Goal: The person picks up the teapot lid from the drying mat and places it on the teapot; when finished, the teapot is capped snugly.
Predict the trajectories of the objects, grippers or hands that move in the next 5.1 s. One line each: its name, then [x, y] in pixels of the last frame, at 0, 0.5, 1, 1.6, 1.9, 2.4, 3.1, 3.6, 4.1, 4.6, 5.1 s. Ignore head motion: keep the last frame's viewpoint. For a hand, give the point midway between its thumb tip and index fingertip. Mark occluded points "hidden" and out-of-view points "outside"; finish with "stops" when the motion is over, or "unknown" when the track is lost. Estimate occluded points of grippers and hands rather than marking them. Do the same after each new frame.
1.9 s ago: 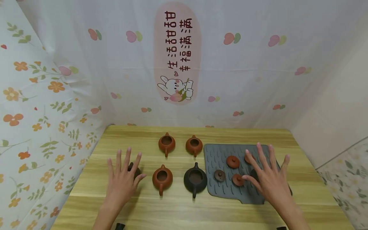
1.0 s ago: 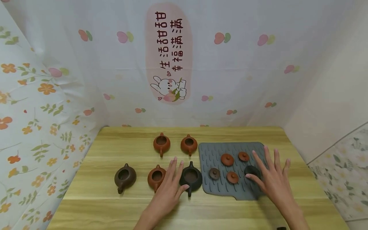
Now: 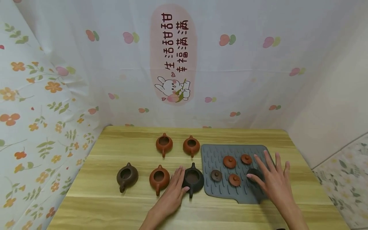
black teapot lid: [254, 176] [254, 176] [254, 176] [253, 175] [253, 176] [254, 176] [251, 172] [245, 171] [242, 171] [239, 172] [235, 173]
right hand: [253, 168] [251, 168] [255, 170] [258, 175] [257, 176] [258, 176] [256, 173] [249, 172] [246, 172] [242, 173] [238, 172]

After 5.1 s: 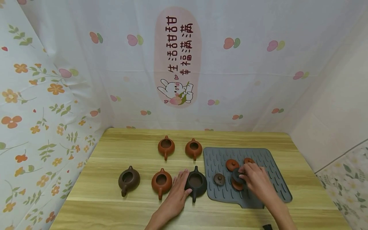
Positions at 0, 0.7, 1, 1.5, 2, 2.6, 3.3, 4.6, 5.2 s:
black teapot lid: [239, 176] [234, 175] [231, 173] [228, 173] [225, 173] [220, 174] [215, 175] [199, 178] [196, 179]
right hand: [242, 176] [236, 175] [233, 173] [230, 174] [228, 174] [223, 175] [217, 176] [201, 177] [198, 178]

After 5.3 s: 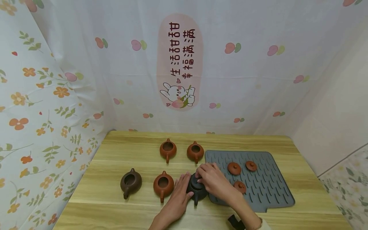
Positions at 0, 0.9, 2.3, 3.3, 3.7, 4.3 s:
right hand: [200, 181] [199, 182] [201, 180] [241, 179] [241, 181] [240, 187]

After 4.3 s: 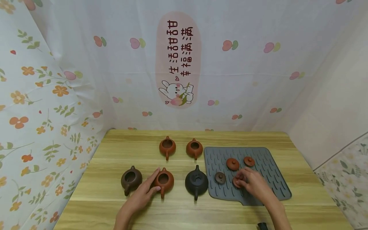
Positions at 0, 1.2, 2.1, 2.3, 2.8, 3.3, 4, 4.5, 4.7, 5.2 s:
red clay teapot lid: [239, 182] [225, 177] [214, 176] [209, 176] [204, 175] [198, 176] [190, 176] [184, 178] [181, 177] [175, 179]
right hand: [238, 182] [227, 177] [214, 176] [210, 175] [204, 175] [199, 176] [192, 176] [186, 177] [182, 178] [176, 179]

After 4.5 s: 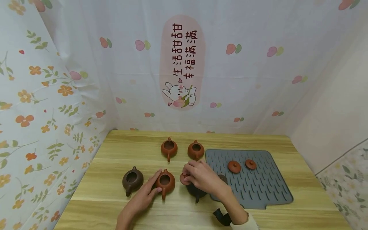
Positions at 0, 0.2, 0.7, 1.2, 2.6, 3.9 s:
red clay teapot lid: [186, 179] [183, 179] [177, 180] [172, 180] [164, 179] [164, 181]
right hand: [187, 179] [184, 180] [177, 180] [172, 181] [165, 177] [164, 179]

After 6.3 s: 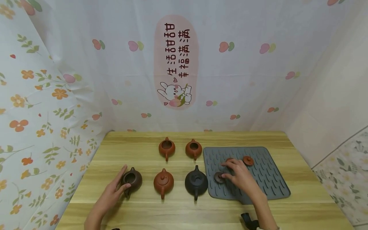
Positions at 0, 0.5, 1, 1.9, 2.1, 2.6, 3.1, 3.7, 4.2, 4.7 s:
dark brown teapot lid: [219, 178] [219, 178] [219, 177] [214, 170] [208, 169] [191, 170] [183, 171] [169, 172] [164, 172] [156, 171]
right hand: [224, 172] [224, 177] [221, 178] [217, 172] [211, 170] [194, 170] [186, 171] [173, 172] [167, 172] [158, 171]

